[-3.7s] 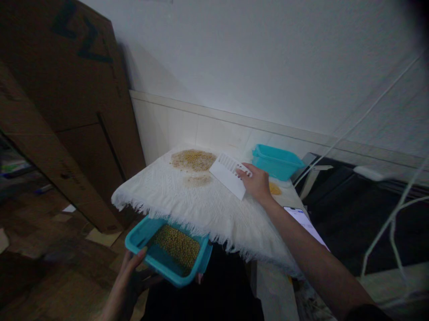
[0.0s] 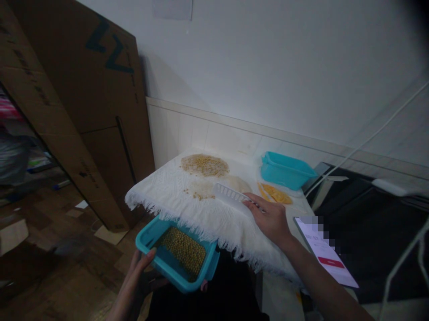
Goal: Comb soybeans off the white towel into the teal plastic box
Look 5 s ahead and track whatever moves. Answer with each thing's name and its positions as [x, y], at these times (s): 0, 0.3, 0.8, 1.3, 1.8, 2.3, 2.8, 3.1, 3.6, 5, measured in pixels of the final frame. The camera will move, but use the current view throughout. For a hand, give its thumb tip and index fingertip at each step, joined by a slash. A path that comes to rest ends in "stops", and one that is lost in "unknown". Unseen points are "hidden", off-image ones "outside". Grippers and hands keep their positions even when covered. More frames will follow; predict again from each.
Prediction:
white plastic comb: [233, 200] [231, 202] [227, 202] [224, 203] [216, 208] [204, 223] [218, 200] [217, 202] [213, 203] [211, 195]
small bunch of loose soybeans: [200, 195] [199, 197] [201, 198] [201, 200] [199, 204] [195, 196] [195, 196] [195, 198] [196, 204] [190, 195]
right hand: [247, 201]/[240, 196] [247, 205]/[241, 200] [244, 204]/[238, 200] [242, 206]/[235, 202] [236, 214]/[228, 208] [225, 232]/[214, 225] [233, 202]/[227, 197] [233, 206]/[226, 201] [230, 208]/[222, 202] [224, 196]/[219, 191]

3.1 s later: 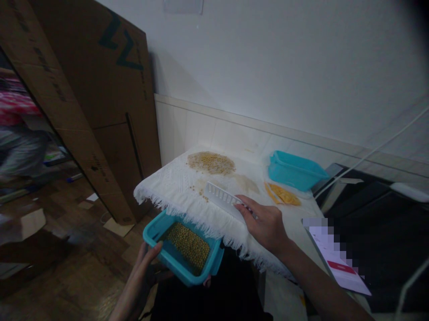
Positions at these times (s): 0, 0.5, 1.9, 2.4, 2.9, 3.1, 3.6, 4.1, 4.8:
white plastic comb: [224, 199] [220, 200] [217, 192] [215, 195] [214, 195] [213, 196] [205, 199] [208, 185] [200, 186]
teal plastic box with soybeans: [183, 247] [183, 247] [179, 244] [180, 245] [180, 245] [179, 244] [172, 240] [170, 239] [168, 238]
small bunch of loose soybeans: [202, 194] [203, 200] [197, 191] [197, 195] [196, 198] [195, 198] [192, 200] [190, 188] [184, 191]
left hand: [164, 240]/[157, 231] [164, 239]/[157, 232] [160, 239]/[156, 232] [161, 239]/[156, 232] [161, 238]/[155, 232] [160, 238]/[155, 233] [153, 234]/[147, 229] [151, 233]/[145, 228] [149, 233]/[144, 229]
right hand: [240, 204]/[233, 198] [237, 206]/[229, 200] [231, 194]/[226, 188] [231, 196]/[225, 189] [229, 197]/[223, 190] [228, 198]/[222, 191] [222, 201]/[214, 195] [220, 187]/[216, 179] [210, 183]/[204, 176]

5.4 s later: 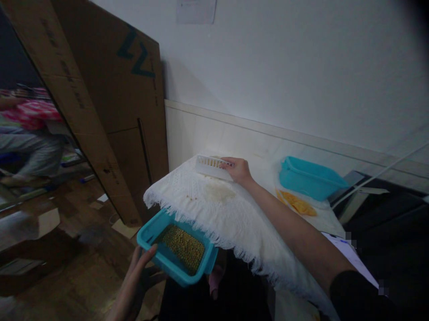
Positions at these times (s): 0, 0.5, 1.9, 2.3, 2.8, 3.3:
white plastic comb: [213, 168] [210, 172] [200, 190] [188, 197] [175, 217] [208, 189]
teal plastic box with soybeans: [177, 247] [176, 247] [174, 245] [171, 240] [171, 240] [174, 243]
left hand: [158, 242]/[153, 237] [158, 242]/[152, 237] [156, 241]/[150, 236] [152, 235]/[149, 229] [152, 234]/[148, 230] [156, 237]/[150, 231]
right hand: [220, 165]/[217, 160] [217, 170]/[216, 165] [208, 192]/[201, 188] [204, 204]/[195, 201] [201, 229]/[184, 225] [218, 184]/[215, 183]

